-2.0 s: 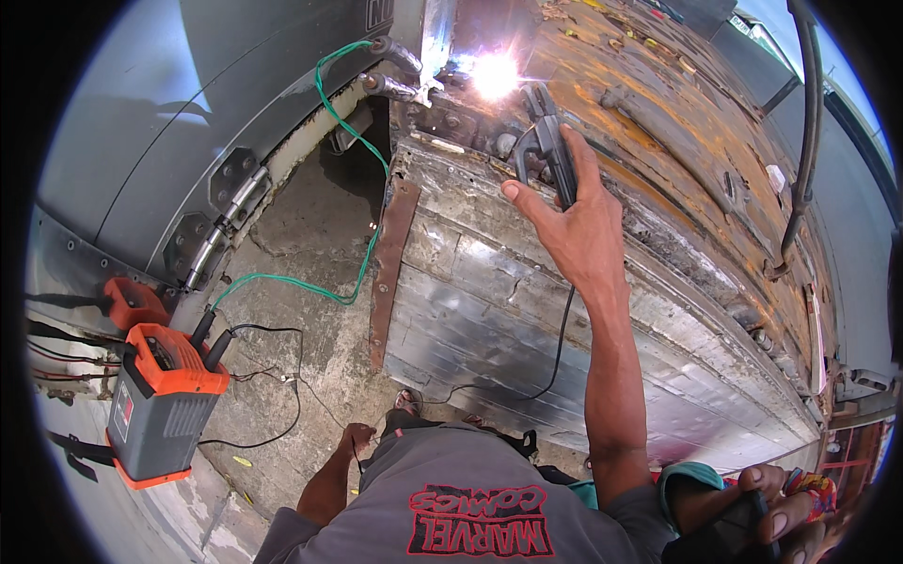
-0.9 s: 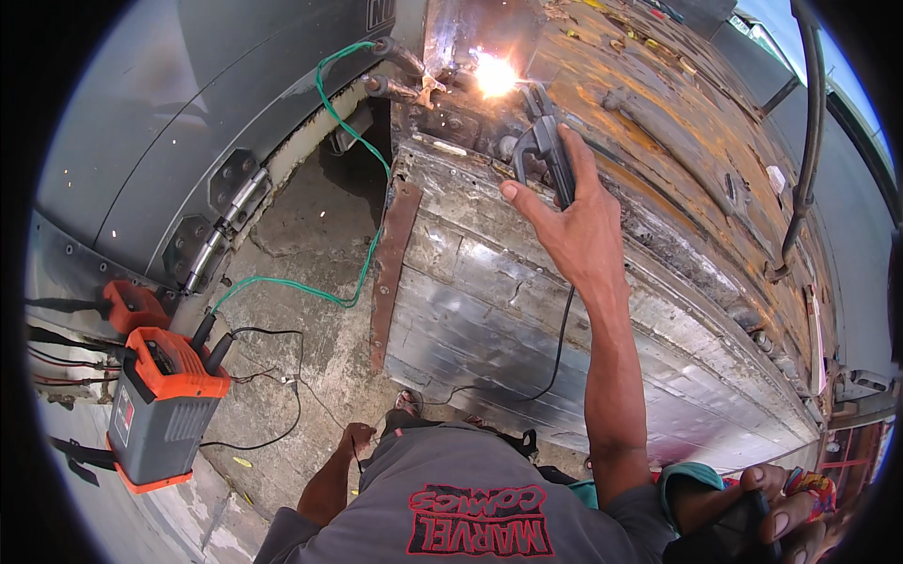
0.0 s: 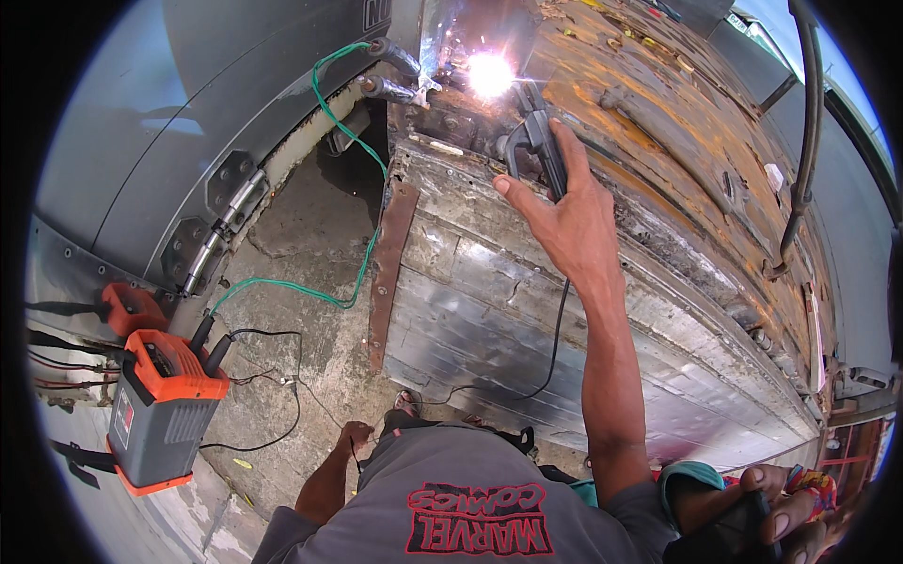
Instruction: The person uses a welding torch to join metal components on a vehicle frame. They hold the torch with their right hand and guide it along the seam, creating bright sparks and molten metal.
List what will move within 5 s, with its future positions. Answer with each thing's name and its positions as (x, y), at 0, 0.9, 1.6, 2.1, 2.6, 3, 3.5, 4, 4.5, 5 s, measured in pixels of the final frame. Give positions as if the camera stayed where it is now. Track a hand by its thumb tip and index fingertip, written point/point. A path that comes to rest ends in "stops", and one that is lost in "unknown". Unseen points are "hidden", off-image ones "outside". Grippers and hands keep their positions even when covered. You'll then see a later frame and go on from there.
black welding electrode holder: (540, 137) (539, 135) (532, 131) (534, 130) (532, 128) (530, 126) (530, 128) (527, 126) (526, 125) (520, 122)
right hand: (496, 183)/(555, 131) (495, 186)/(556, 130) (488, 181)/(546, 124) (488, 178)/(549, 122) (485, 175)/(544, 121) (488, 172)/(545, 118) (486, 171)/(543, 122) (483, 169)/(540, 118) (480, 169)/(537, 116) (475, 164)/(535, 115)

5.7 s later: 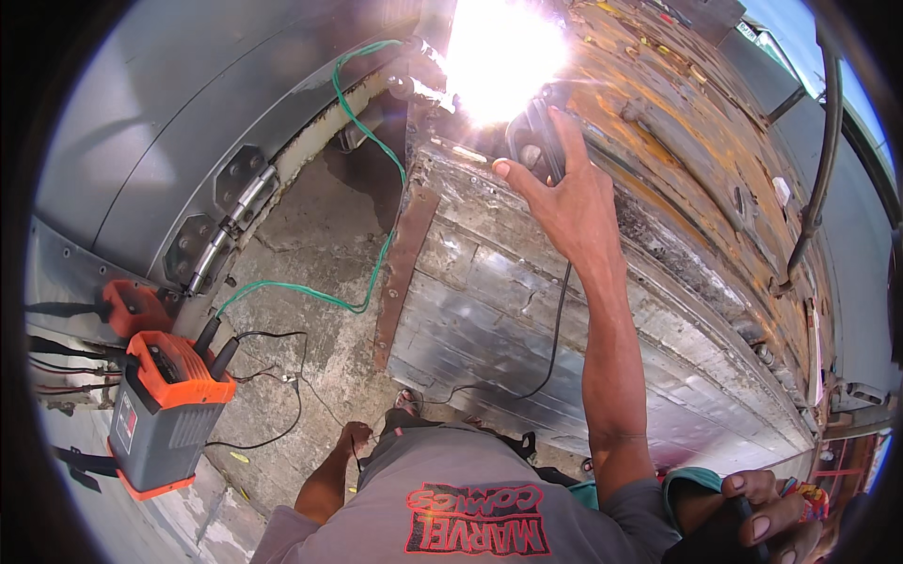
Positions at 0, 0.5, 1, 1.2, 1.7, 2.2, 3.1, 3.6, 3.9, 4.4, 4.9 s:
black welding electrode holder: (542, 128) (542, 127) (539, 125) (538, 124) (537, 120) (535, 116) (528, 112) (525, 109) (522, 108) (517, 106) (569, 104)
right hand: (496, 168)/(555, 122) (494, 165)/(552, 121) (490, 163)/(548, 119) (489, 163)/(547, 118) (489, 159)/(548, 117) (486, 155)/(544, 114) (480, 154)/(542, 113) (475, 149)/(538, 110) (475, 147)/(536, 106) (472, 142)/(537, 100) (506, 145)/(592, 102)

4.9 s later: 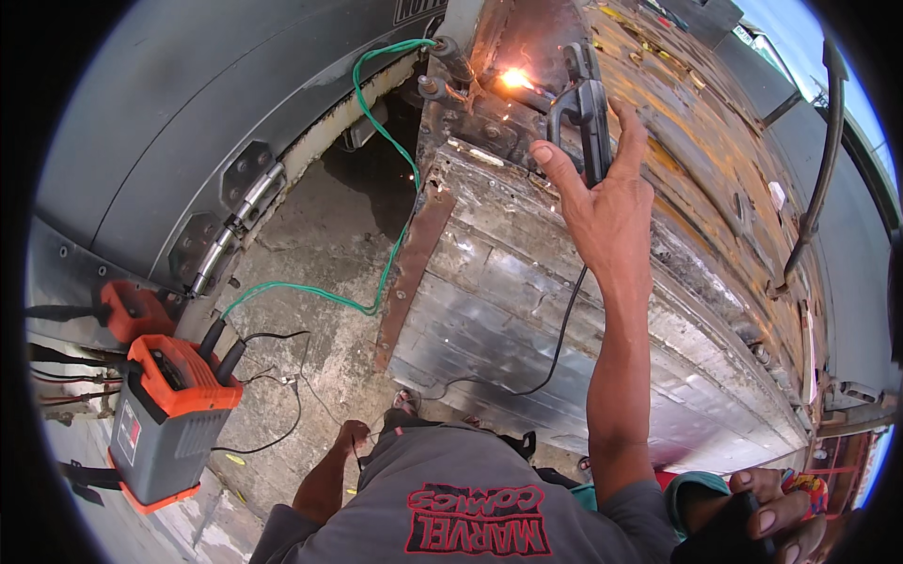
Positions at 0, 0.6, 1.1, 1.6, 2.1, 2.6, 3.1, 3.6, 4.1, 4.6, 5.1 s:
black welding electrode holder: (590, 113) (685, 257) (704, 281) (703, 298) (645, 333) (603, 320) (550, 318) (451, 323) (515, 280) (621, 304) (696, 320)
left hand: (369, 423)/(369, 432) (369, 438)/(370, 437) (383, 430)/(384, 432) (381, 425)/(384, 432) (380, 448)/(379, 448) (379, 452)/(380, 446) (382, 446)/(382, 447) (378, 436)/(380, 443) (380, 429)/(380, 436) (388, 446)/(386, 442) (478, 362)/(460, 376)
right hand: (530, 151)/(610, 112) (646, 272)/(692, 252) (682, 293)/(679, 287) (671, 308)/(678, 303) (604, 376)/(634, 340) (563, 365)/(581, 334) (517, 369)/(544, 341) (459, 365)/(477, 328) (491, 332)/(518, 302) (590, 333)/(594, 307) (671, 317)/(672, 311)

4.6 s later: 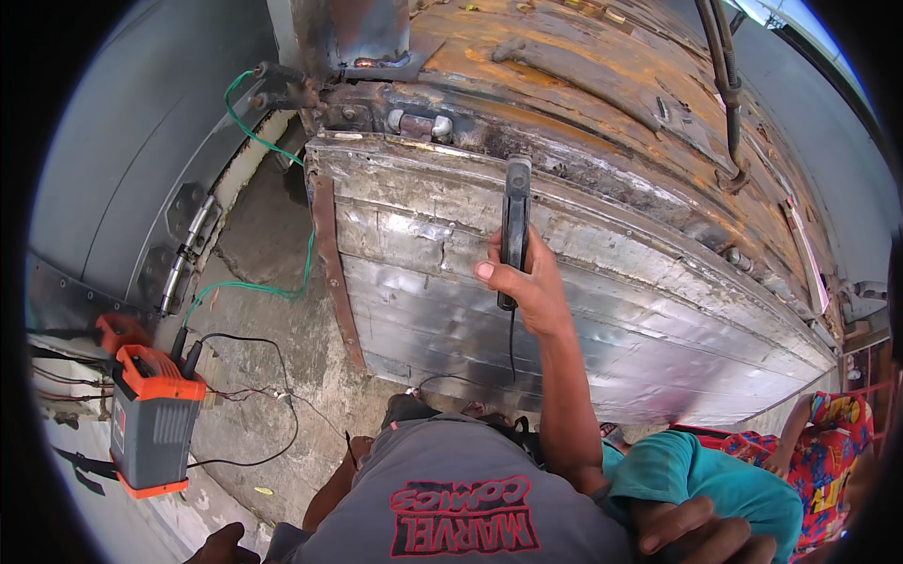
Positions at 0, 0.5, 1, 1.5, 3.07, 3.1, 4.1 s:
black welding electrode holder: (515, 228) (620, 227) (670, 249) (666, 240) (652, 241) (654, 246) (722, 303)
left hand: (385, 443)/(383, 440) (423, 332)/(411, 351) (583, 284)/(568, 284) (585, 354)/(576, 352) (449, 339)/(422, 348) (458, 338)/(430, 344) (706, 327)/(693, 283)
right hand: (477, 263)/(495, 241) (579, 228)/(595, 228) (645, 233)/(647, 244) (635, 235)/(647, 254) (617, 244)/(630, 241) (617, 247)/(631, 245) (730, 310)/(702, 292)

